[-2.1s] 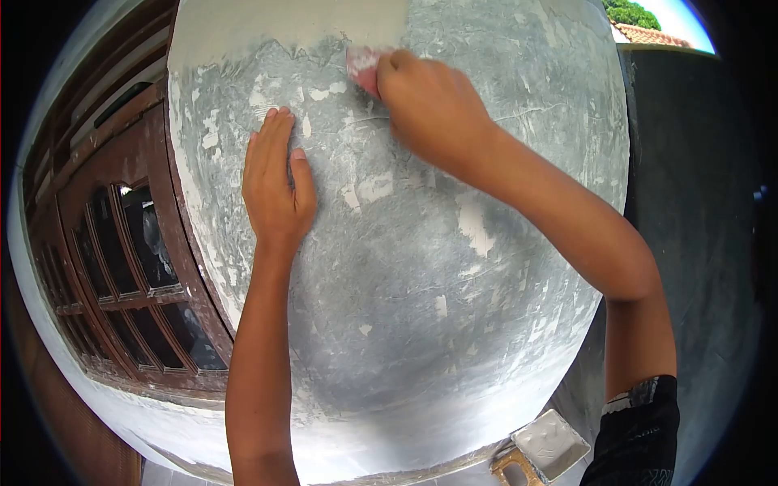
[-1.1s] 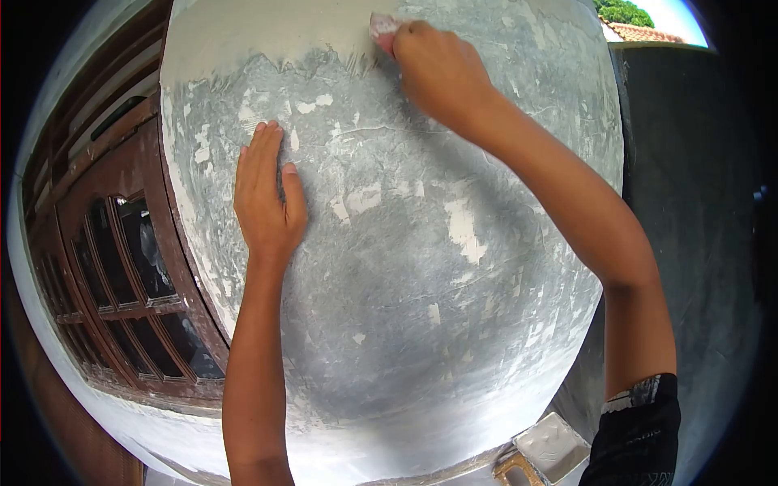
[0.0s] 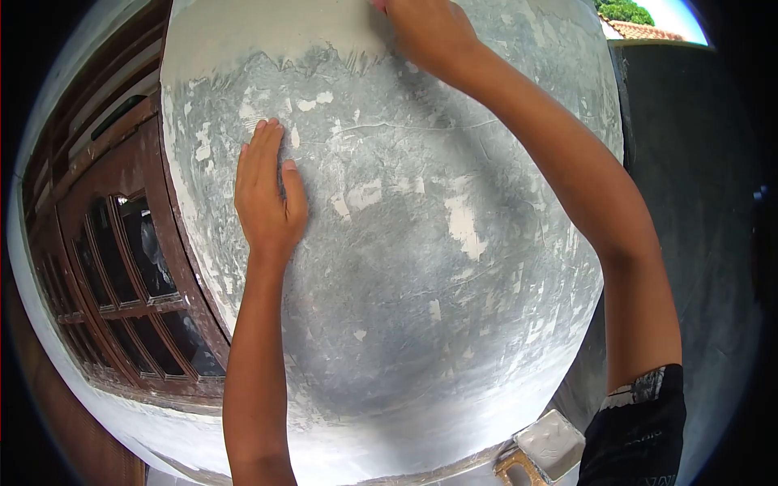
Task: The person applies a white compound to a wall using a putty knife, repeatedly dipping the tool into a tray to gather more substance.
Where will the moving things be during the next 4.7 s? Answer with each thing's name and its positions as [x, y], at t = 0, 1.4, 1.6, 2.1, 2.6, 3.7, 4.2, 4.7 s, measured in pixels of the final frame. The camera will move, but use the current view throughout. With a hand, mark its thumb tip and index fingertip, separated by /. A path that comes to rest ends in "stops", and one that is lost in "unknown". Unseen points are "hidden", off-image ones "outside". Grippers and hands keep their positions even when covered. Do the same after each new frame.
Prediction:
red plastic putty scraper: [378, 4] [547, 405] [544, 423] [534, 454] [529, 468] [536, 458] [531, 451] [530, 450]
left hand: [283, 164]/[281, 126] [525, 407]/[516, 397] [524, 424]/[518, 417] [524, 456]/[519, 453] unknown
right hand: [400, 18]/[393, 17] [552, 405]/[547, 409] [548, 426]/[545, 428] [535, 457]/[536, 458] [530, 471]/[531, 473] [540, 459]/[541, 459] [536, 454]/[536, 453] [536, 449]/[535, 446]

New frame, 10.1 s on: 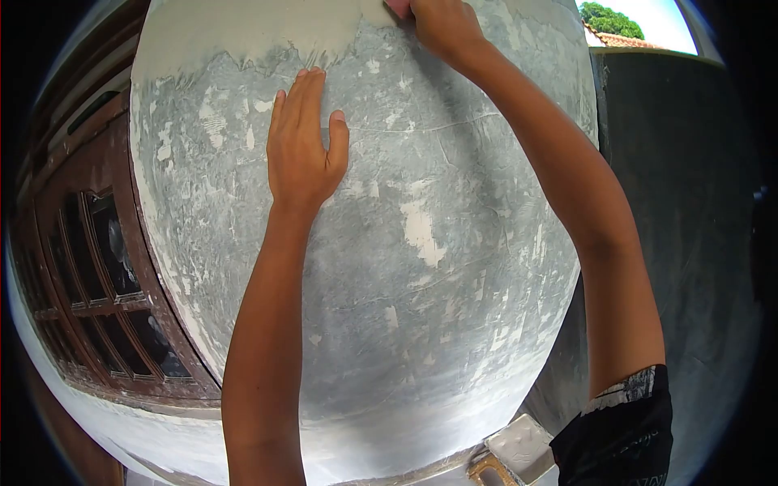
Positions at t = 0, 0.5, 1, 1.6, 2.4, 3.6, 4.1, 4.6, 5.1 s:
red plastic putty scraper: [397, 6] [391, 13] [388, 28] [344, 82] [312, 53] hidden [364, 8] [388, 11] [363, 39]
left hand: [335, 115]/[321, 75] [334, 114]/[322, 74] [331, 113]/[319, 74] [280, 112]/[275, 69] [268, 115]/[262, 73] unknown
right hand: [417, 15]/[412, 11] [403, 23]/[402, 25] [409, 43]/[395, 41] [372, 71]/[363, 71] [338, 54]/[334, 52] outside/[397, 5] [360, 15]/[389, 25] [403, 28]/[411, 29] [383, 61]/[375, 56]

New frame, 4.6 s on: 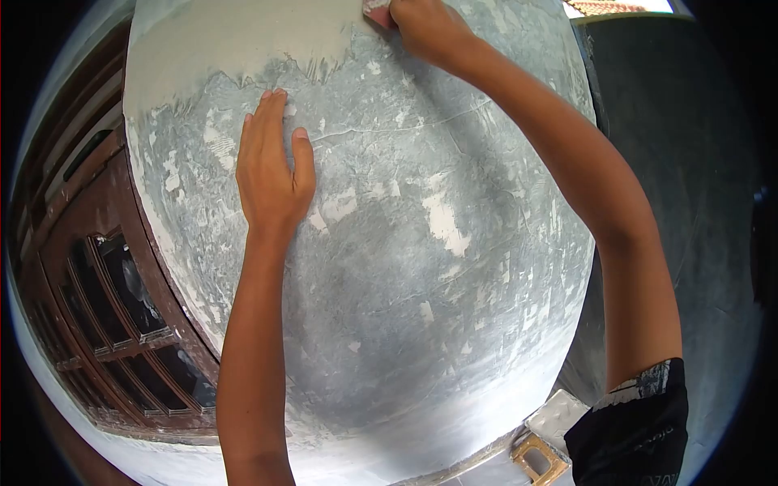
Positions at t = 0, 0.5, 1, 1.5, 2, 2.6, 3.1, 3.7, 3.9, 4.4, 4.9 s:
red plastic putty scraper: [378, 11] [360, 42] [345, 90] [350, 72] [386, 45] [361, 25] [341, 11] [377, 75] hidden hidden hidden
left hand: [299, 131]/[284, 94] [296, 131]/[284, 94] [293, 132]/[277, 98] [281, 129]/[274, 92] [287, 130]/[280, 94] unknown
right hand: [396, 26]/[403, 26] [383, 61]/[375, 57] [352, 102]/[354, 97] [371, 82]/[374, 81] [414, 65]/[410, 59] [359, 8]/[369, 12] [360, 22]/[355, 18] [398, 89]/[385, 89] outside outside outside

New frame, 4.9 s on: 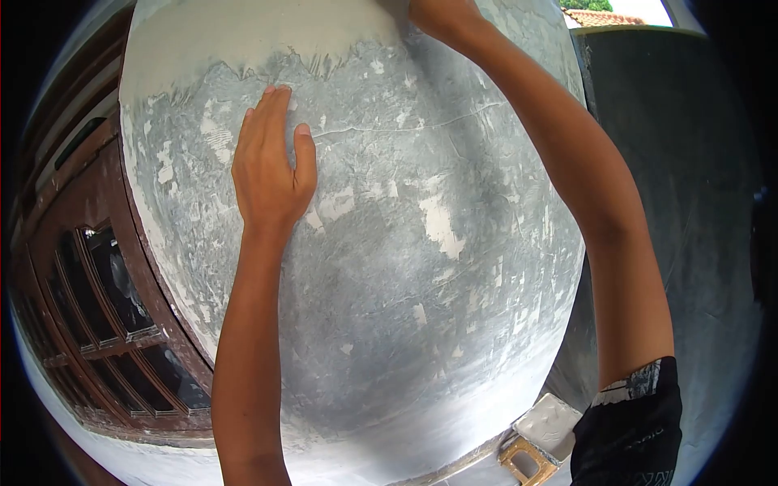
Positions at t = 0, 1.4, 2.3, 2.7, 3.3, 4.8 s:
red plastic putty scraper: hidden [398, 8] [413, 32] [419, 43] [421, 2] hidden
right hand: outside [419, 26]/[419, 25] [416, 5]/[415, 5] [442, 68]/[441, 62] [429, 9]/[426, 5] outside

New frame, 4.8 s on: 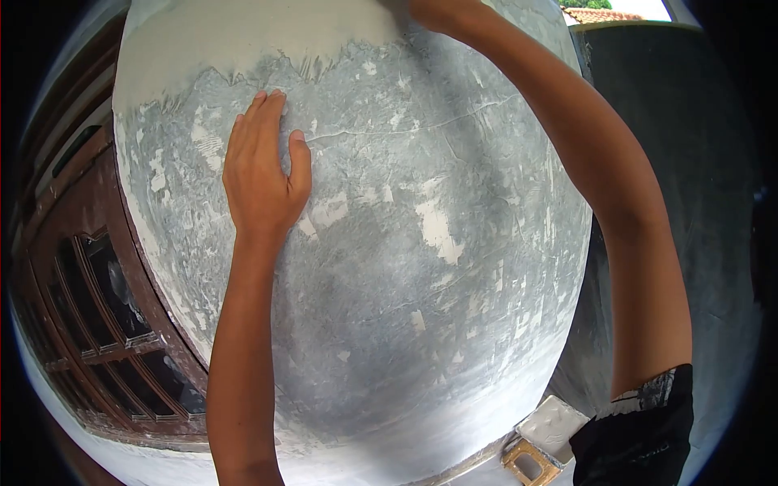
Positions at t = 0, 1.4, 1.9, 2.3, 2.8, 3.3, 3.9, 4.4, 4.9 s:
red plastic putty scraper: hidden [569, 309] [575, 364] [560, 417] [536, 453] [553, 449] [563, 448] [540, 442] [540, 433]
right hand: outside [575, 313]/[576, 321] [580, 364]/[573, 368] [561, 421]/[561, 424] [539, 458]/[539, 457] [551, 451]/[550, 454] [569, 449]/[569, 449] [544, 440]/[546, 441] [545, 437]/[544, 435]

